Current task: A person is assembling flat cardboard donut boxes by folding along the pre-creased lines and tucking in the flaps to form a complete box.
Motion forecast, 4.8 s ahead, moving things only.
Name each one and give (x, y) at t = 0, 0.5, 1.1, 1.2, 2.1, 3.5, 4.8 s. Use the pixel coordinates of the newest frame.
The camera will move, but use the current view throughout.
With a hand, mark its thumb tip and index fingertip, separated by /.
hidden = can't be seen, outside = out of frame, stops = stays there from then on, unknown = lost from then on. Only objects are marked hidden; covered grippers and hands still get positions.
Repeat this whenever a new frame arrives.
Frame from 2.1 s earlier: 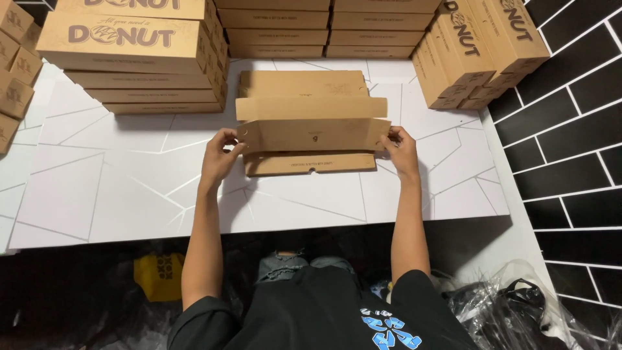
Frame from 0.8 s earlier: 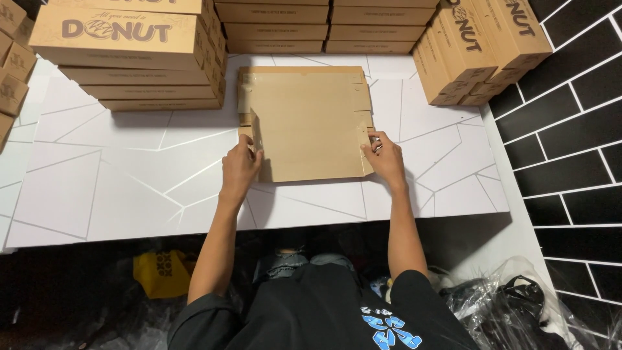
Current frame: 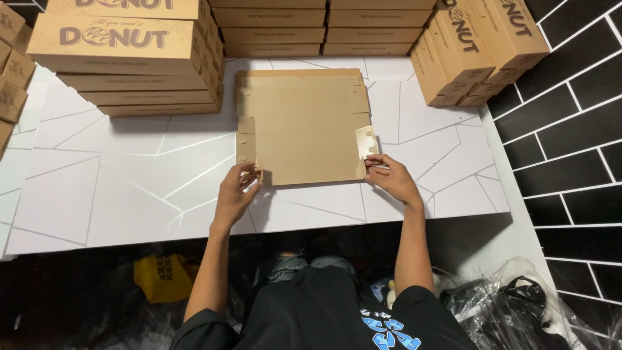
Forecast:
brown cardboard donut box: (306, 130) (305, 122) (304, 118) stops
left hand: (262, 185)/(252, 164) (255, 147)/(234, 145) (258, 149)/(235, 139) (259, 150)/(234, 136) (259, 150)/(254, 145) (259, 149)/(256, 145) (328, 141)/(321, 130)
right hand: (365, 179)/(367, 157) (361, 142)/(370, 138) (263, 168)/(257, 139) (260, 163)/(252, 142) (260, 158)/(261, 139) (262, 149)/(258, 140) (380, 145)/(384, 135)

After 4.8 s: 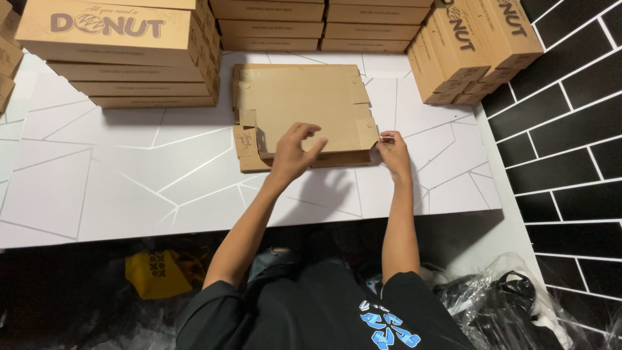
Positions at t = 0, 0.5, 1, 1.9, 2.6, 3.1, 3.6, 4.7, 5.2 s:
brown cardboard donut box: (303, 114) (299, 112) (298, 112) (297, 112) (298, 111) (299, 109) (299, 108) (297, 104) (296, 102)
left hand: (326, 141)/(319, 130) (354, 139)/(352, 129) (354, 137)/(349, 131) (353, 139)/(352, 137) (352, 140)/(352, 136) (348, 141)/(351, 133) (341, 126)/(343, 120) (252, 113)/(238, 99) (236, 111)/(232, 99)
right hand: (376, 144)/(380, 135) (360, 143)/(364, 129) (358, 139)/(361, 127) (357, 140)/(359, 131) (353, 138)/(355, 133) (351, 138)/(353, 134) (352, 135)/(353, 135) (345, 105)/(360, 106) (347, 112)/(362, 104)

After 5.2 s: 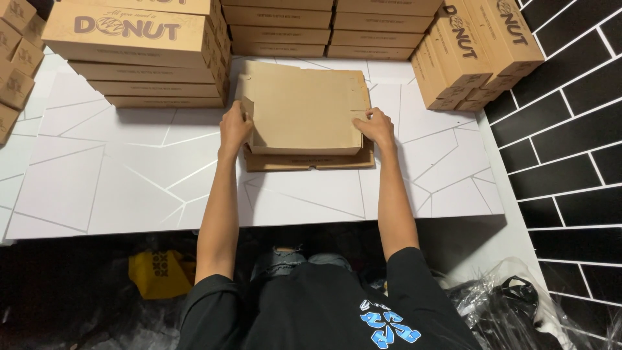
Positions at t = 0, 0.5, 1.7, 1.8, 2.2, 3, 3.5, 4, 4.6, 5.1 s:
brown cardboard donut box: (304, 111) (303, 104) (306, 111) (307, 112) (309, 132) (310, 126) stops
left hand: (245, 118)/(241, 107) (241, 104)/(240, 93) (268, 122)/(259, 101) (269, 122)/(259, 109) (254, 130)/(255, 124) (263, 132)/(253, 126) (259, 129)/(255, 125) stops
right hand: (354, 122)/(368, 115) (353, 116)/(363, 112) (349, 111)/(357, 107) (353, 112)/(359, 112) (362, 132)/(364, 130) (253, 133)/(262, 133) (262, 127)/(266, 135) (261, 129)/(265, 130) stops

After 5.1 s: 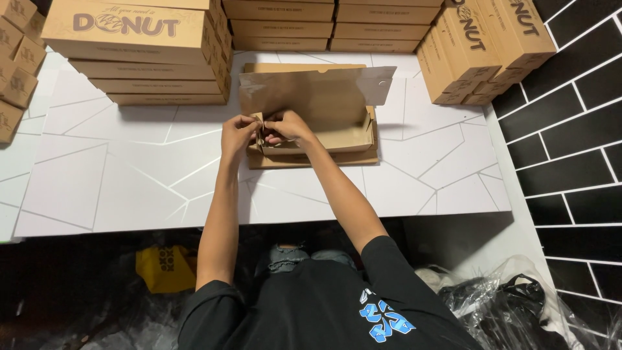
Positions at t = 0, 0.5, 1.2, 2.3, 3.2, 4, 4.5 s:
left hand: (261, 123)/(258, 120) (261, 122)/(261, 122) (265, 133)/(260, 127) (385, 117)/(366, 118) (374, 119)/(370, 116) (376, 118)/(372, 117) (369, 120)/(363, 120)
right hand: (262, 124)/(266, 123) (267, 125)/(272, 128) (281, 135)/(286, 134) (377, 122)/(374, 121) (377, 115)/(374, 119) (375, 120)/(372, 121) (369, 116)/(375, 116)

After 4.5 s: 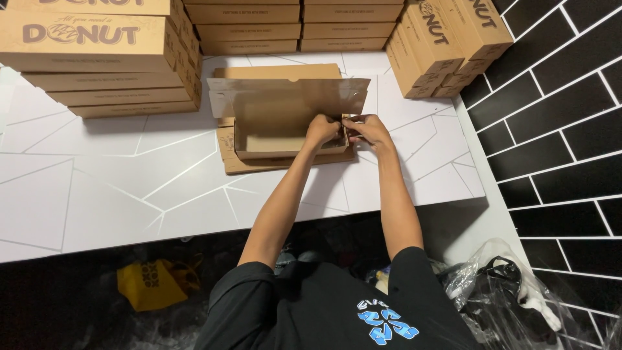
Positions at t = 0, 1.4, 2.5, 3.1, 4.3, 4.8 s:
brown cardboard donut box: (290, 121) (291, 129) (311, 117) (284, 115) stops
left hand: (340, 125)/(335, 125) (352, 139)/(347, 141) (238, 100)/(259, 90) (280, 158)/(282, 147) (288, 175)/(272, 144) (289, 174)/(271, 143)
right hand: (339, 122)/(345, 121) (359, 139)/(354, 134) (338, 135)/(328, 110) (286, 147)/(297, 129) (285, 151)/(291, 138) (326, 143)/(331, 132)

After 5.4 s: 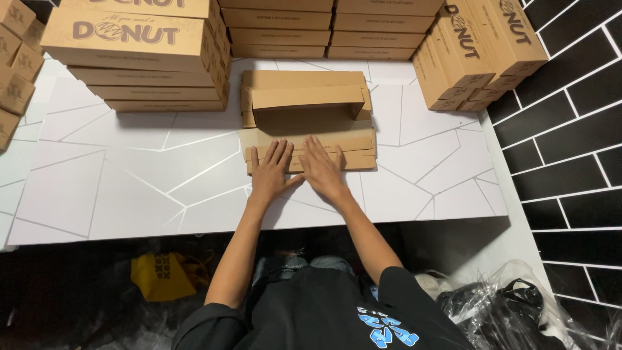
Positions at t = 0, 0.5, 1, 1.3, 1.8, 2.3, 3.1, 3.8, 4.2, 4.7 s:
right hand: (300, 154)/(304, 140) (344, 148)/(354, 136) (296, 157)/(301, 142) (348, 150)/(354, 138) (298, 154)/(303, 140) (339, 149)/(345, 137) (301, 155)/(306, 142) (330, 151)/(339, 138) (298, 159)/(303, 144) (350, 150)/(358, 138)

